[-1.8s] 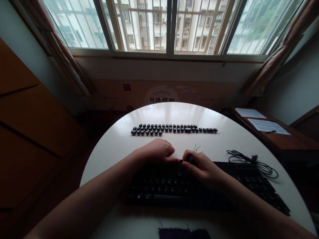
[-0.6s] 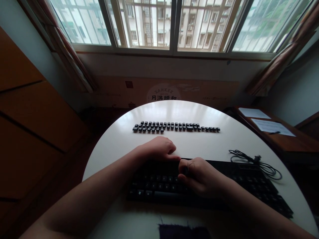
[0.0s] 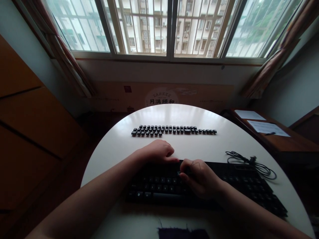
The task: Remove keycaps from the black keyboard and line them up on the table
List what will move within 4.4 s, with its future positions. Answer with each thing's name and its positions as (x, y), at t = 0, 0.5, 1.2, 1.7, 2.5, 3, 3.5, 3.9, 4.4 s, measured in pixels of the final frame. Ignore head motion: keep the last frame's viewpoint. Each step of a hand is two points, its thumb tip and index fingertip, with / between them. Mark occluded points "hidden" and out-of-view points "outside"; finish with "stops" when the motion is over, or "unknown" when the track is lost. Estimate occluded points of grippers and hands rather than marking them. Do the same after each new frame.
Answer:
wire keycap puller: (188, 171) (200, 156) (195, 155) (193, 153) (192, 151) (196, 149) (194, 150) stops
black keycap: hidden (181, 163) (182, 157) (179, 152) (179, 149) (166, 133) (163, 132) (164, 137) (164, 136)
left hand: (178, 162)/(165, 159) (178, 162)/(165, 160) (176, 162)/(166, 161) (178, 157)/(184, 149) (177, 153)/(181, 147) (166, 135)/(170, 135) (162, 134)/(165, 130) (163, 138)/(166, 137) (164, 138)/(165, 136)
right hand: (182, 176)/(185, 177) (193, 158)/(192, 162) (186, 156)/(187, 160) (186, 155)/(184, 154) (187, 153)/(185, 152) (190, 150)/(189, 151) (188, 151)/(188, 152) (186, 152)/(185, 153) (186, 153)/(185, 153)

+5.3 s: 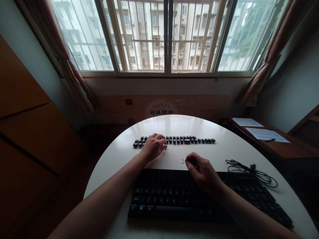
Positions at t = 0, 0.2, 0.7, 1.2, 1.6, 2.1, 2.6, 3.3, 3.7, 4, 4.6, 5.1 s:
wire keycap puller: (193, 161) (193, 162) (192, 162) (193, 162) (194, 161) (200, 166) (197, 168) (198, 174) (196, 173) (195, 175) (192, 177) (195, 178)
left hand: (164, 146)/(166, 146) (164, 146)/(166, 146) (162, 145)/(166, 145) (164, 146)/(166, 144) (164, 144)/(164, 145) (178, 168)/(168, 169) (179, 175)/(169, 172) (178, 176)/(167, 175) stops
right hand: (186, 164)/(186, 165) (186, 164)/(185, 165) (186, 164)/(185, 166) (186, 164)/(186, 166) (187, 164)/(186, 165) (193, 171)/(191, 171) (191, 173)/(188, 177) (194, 179)/(194, 185) (192, 178)/(193, 183) (191, 181)/(192, 187) (189, 180)/(193, 186) (192, 181)/(197, 189)

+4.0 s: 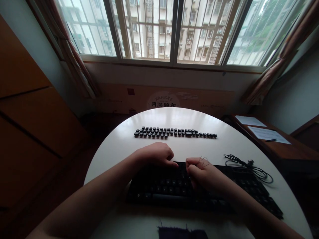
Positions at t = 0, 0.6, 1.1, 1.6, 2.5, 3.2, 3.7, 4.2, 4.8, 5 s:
wire keycap puller: (193, 167) (190, 168) (194, 169) (192, 168) (193, 169) (204, 166) (201, 162) (198, 160) (198, 156) (194, 153)
black keycap: hidden hidden hidden hidden hidden (188, 161) (183, 151) (183, 150) (186, 149) (182, 148)
left hand: (177, 167)/(165, 165) (177, 167)/(165, 164) (176, 168)/(164, 165) (181, 183)/(182, 165) (181, 192)/(187, 166) (186, 172)/(186, 160) (185, 153)/(180, 156) (184, 157)/(184, 155) (177, 154)/(171, 155) (169, 159)/(160, 160)
right hand: (189, 171)/(190, 177) (187, 170)/(191, 177) (190, 172)/(195, 179) (188, 171)/(191, 179) (188, 171)/(191, 180) (201, 164)/(203, 170) (198, 160)/(199, 167) (193, 155)/(182, 148) (188, 153)/(183, 148) (185, 151)/(181, 149)

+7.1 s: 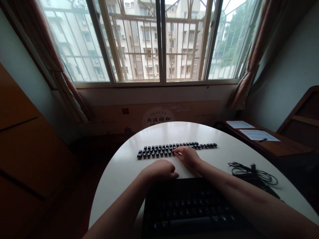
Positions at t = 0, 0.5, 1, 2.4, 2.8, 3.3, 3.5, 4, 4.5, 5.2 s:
wire keycap puller: (183, 154) (184, 153) (209, 148) (216, 185) (212, 189) (221, 181) (220, 180) (221, 179) (220, 180) (231, 174)
black keycap: hidden hidden hidden hidden hidden (204, 186) (202, 181) (198, 176) (198, 174) (190, 171)
left hand: (178, 177)/(171, 179) (178, 177)/(171, 180) (178, 177)/(170, 179) (197, 180)/(189, 179) (197, 180)/(189, 179) (196, 179)/(188, 179) (196, 176)/(191, 176) (200, 180)/(197, 179) (197, 177)/(199, 176) (194, 175)/(188, 175)
right hand: (176, 153)/(172, 153) (177, 150)/(177, 152) (209, 134)/(200, 148) (213, 182)/(216, 191) (209, 189)/(211, 197) (215, 177)/(219, 183) (213, 175)/(217, 182) (215, 179)/(216, 187) (216, 179)/(216, 188) (226, 171)/(213, 166)

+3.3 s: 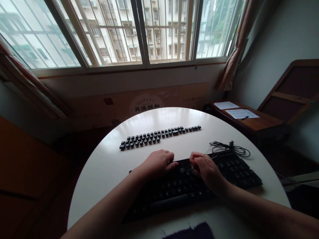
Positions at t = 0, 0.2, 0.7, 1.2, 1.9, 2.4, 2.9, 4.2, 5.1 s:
wire keycap puller: (198, 164) (197, 163) (197, 163) (195, 163) (205, 157) (193, 171) (196, 162) (170, 139) (173, 136)
black keycap: (182, 171) (181, 166) (177, 162) (177, 159) (170, 158) (173, 163) (181, 159) (163, 140) (163, 139)
left hand: (177, 164)/(170, 165) (177, 161)/(172, 162) (179, 165)/(177, 164) (177, 163)/(179, 161) (173, 161)/(169, 162) (181, 170)/(175, 169) (173, 160)/(167, 162) (166, 165)/(160, 168) (167, 164)/(160, 168)
right hand: (193, 160)/(195, 166) (191, 159)/(194, 166) (192, 163)/(191, 170) (192, 164)/(192, 171) (200, 155)/(188, 152) (184, 169)/(176, 166) (186, 162)/(181, 159) (164, 142)/(162, 140) (165, 135)/(164, 135)

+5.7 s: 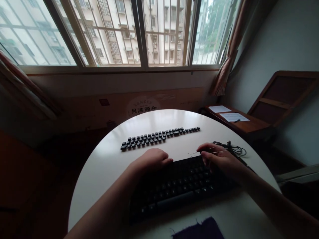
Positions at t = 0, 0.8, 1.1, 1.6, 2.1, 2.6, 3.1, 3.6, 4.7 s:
wire keycap puller: (207, 153) (204, 163) (202, 163) (203, 163) (207, 158) (207, 168) (212, 159) (209, 166) (187, 142)
black keycap: hidden hidden hidden hidden (190, 162) (187, 160) (182, 155) (189, 161) (178, 143)
left hand: (172, 161)/(163, 167) (180, 165)/(170, 166) (180, 165)/(170, 166) (180, 165)/(170, 166) (180, 162)/(172, 163) (189, 162)/(185, 163) (184, 155)/(181, 160) (189, 167)/(185, 170) (178, 163)/(171, 167)
right hand: (202, 153)/(198, 153) (200, 164)/(200, 167) (198, 165)/(199, 170) (200, 167)/(199, 171) (202, 158)/(201, 161) (204, 172)/(200, 175) (210, 160)/(204, 162) (200, 163)/(193, 158) (179, 146)/(178, 145)

